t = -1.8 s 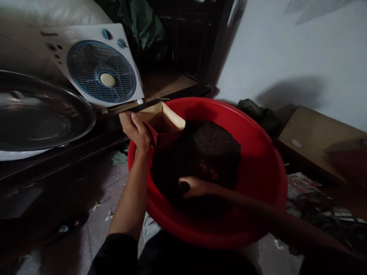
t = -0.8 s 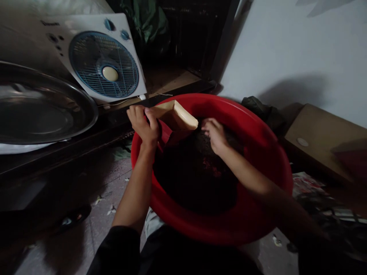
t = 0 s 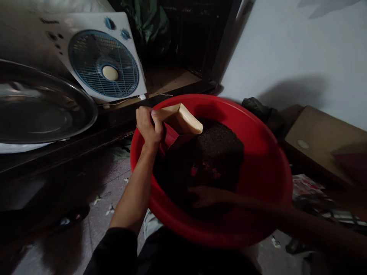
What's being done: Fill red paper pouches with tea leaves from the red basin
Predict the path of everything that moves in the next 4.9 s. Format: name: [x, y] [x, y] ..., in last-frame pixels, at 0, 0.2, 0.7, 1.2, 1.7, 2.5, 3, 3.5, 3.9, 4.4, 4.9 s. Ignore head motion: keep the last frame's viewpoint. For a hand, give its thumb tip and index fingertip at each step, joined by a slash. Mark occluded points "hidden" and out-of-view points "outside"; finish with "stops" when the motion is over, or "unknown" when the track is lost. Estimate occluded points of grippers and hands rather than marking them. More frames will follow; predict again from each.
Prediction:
red paper pouch: [177, 128] [180, 129] [185, 137] [175, 127] [181, 130] [177, 129] [174, 131] [173, 125] [180, 130] stops
left hand: [152, 112]/[156, 116] [160, 115]/[162, 118] [174, 120]/[174, 125] [150, 110]/[152, 114] [160, 115]/[161, 119] [151, 115]/[153, 119] [148, 118]/[151, 124] [152, 115]/[150, 114] [158, 124]/[164, 126] [166, 124]/[163, 124] [173, 128]/[170, 128]
right hand: [192, 208]/[184, 196] [196, 165]/[197, 161] [208, 104]/[201, 111] [209, 203]/[201, 184] [201, 198]/[198, 190] [217, 151]/[212, 143] [200, 215]/[189, 200] unknown

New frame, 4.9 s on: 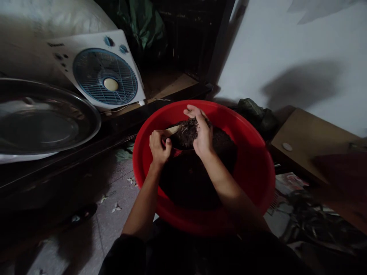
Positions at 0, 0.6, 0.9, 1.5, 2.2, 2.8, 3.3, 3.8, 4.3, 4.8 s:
red paper pouch: [177, 141] [173, 139] [171, 139] [180, 141] [163, 136] [168, 138] [173, 139] stops
left hand: [168, 139]/[166, 137] [153, 133]/[154, 134] [151, 133]/[153, 134] [170, 137]/[168, 134] [138, 138]/[144, 137] [144, 133]/[146, 133] [154, 136]/[155, 135] [164, 138]/[162, 135] [157, 135]/[156, 134] [157, 133]/[157, 135]
right hand: [197, 111]/[188, 111] [178, 178]/[180, 166] [185, 204]/[180, 192] [206, 118]/[210, 118] [206, 148]/[210, 143] [205, 192]/[204, 174] [194, 173]/[193, 167] [193, 112]/[189, 107] [200, 132]/[196, 129] unknown

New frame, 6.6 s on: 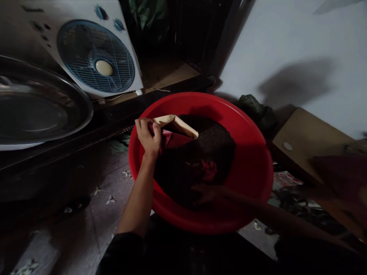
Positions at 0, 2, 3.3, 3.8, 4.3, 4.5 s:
red paper pouch: [176, 133] [178, 134] [180, 137] [186, 133] [182, 136] [184, 135]
left hand: [155, 122]/[155, 125] [160, 126]/[159, 125] [162, 131]/[165, 122] [164, 137]/[169, 117] [158, 131]/[165, 128] [161, 131]/[167, 126]
right hand: [194, 208]/[189, 187] [185, 197]/[180, 184] [192, 136]/[193, 141] [194, 129]/[198, 130] [205, 136]/[208, 126] [205, 142]/[206, 130]

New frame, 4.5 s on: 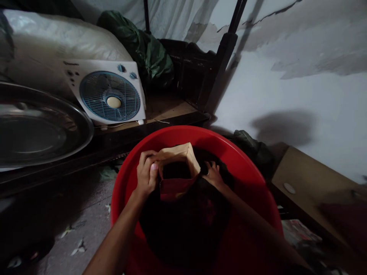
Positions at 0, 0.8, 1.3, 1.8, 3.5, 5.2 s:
red paper pouch: [177, 171] [181, 176] [179, 174] [179, 175] [184, 176] [185, 177]
right hand: [202, 176]/[204, 163] [196, 140]/[198, 137] [196, 166]/[199, 153] [193, 188]/[192, 178] [191, 190]/[189, 183] [218, 150]/[211, 144]

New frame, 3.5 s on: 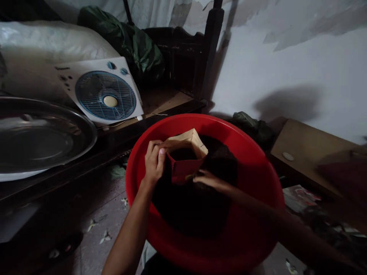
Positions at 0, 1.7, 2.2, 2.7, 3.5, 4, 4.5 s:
right hand: [195, 171]/[193, 166] [215, 129]/[208, 126] [198, 194]/[195, 179] [193, 193]/[193, 191] [191, 118]/[189, 116] [210, 180]/[213, 166] unknown

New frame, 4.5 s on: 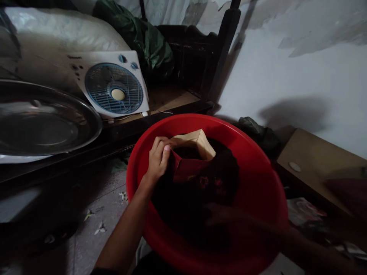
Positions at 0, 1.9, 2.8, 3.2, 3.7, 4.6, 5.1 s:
red paper pouch: [191, 155] [196, 157] [195, 160] [194, 161] [194, 162] [197, 158] [198, 158]
left hand: [168, 146]/[174, 144] [174, 148]/[179, 143] [175, 148]/[179, 144] stops

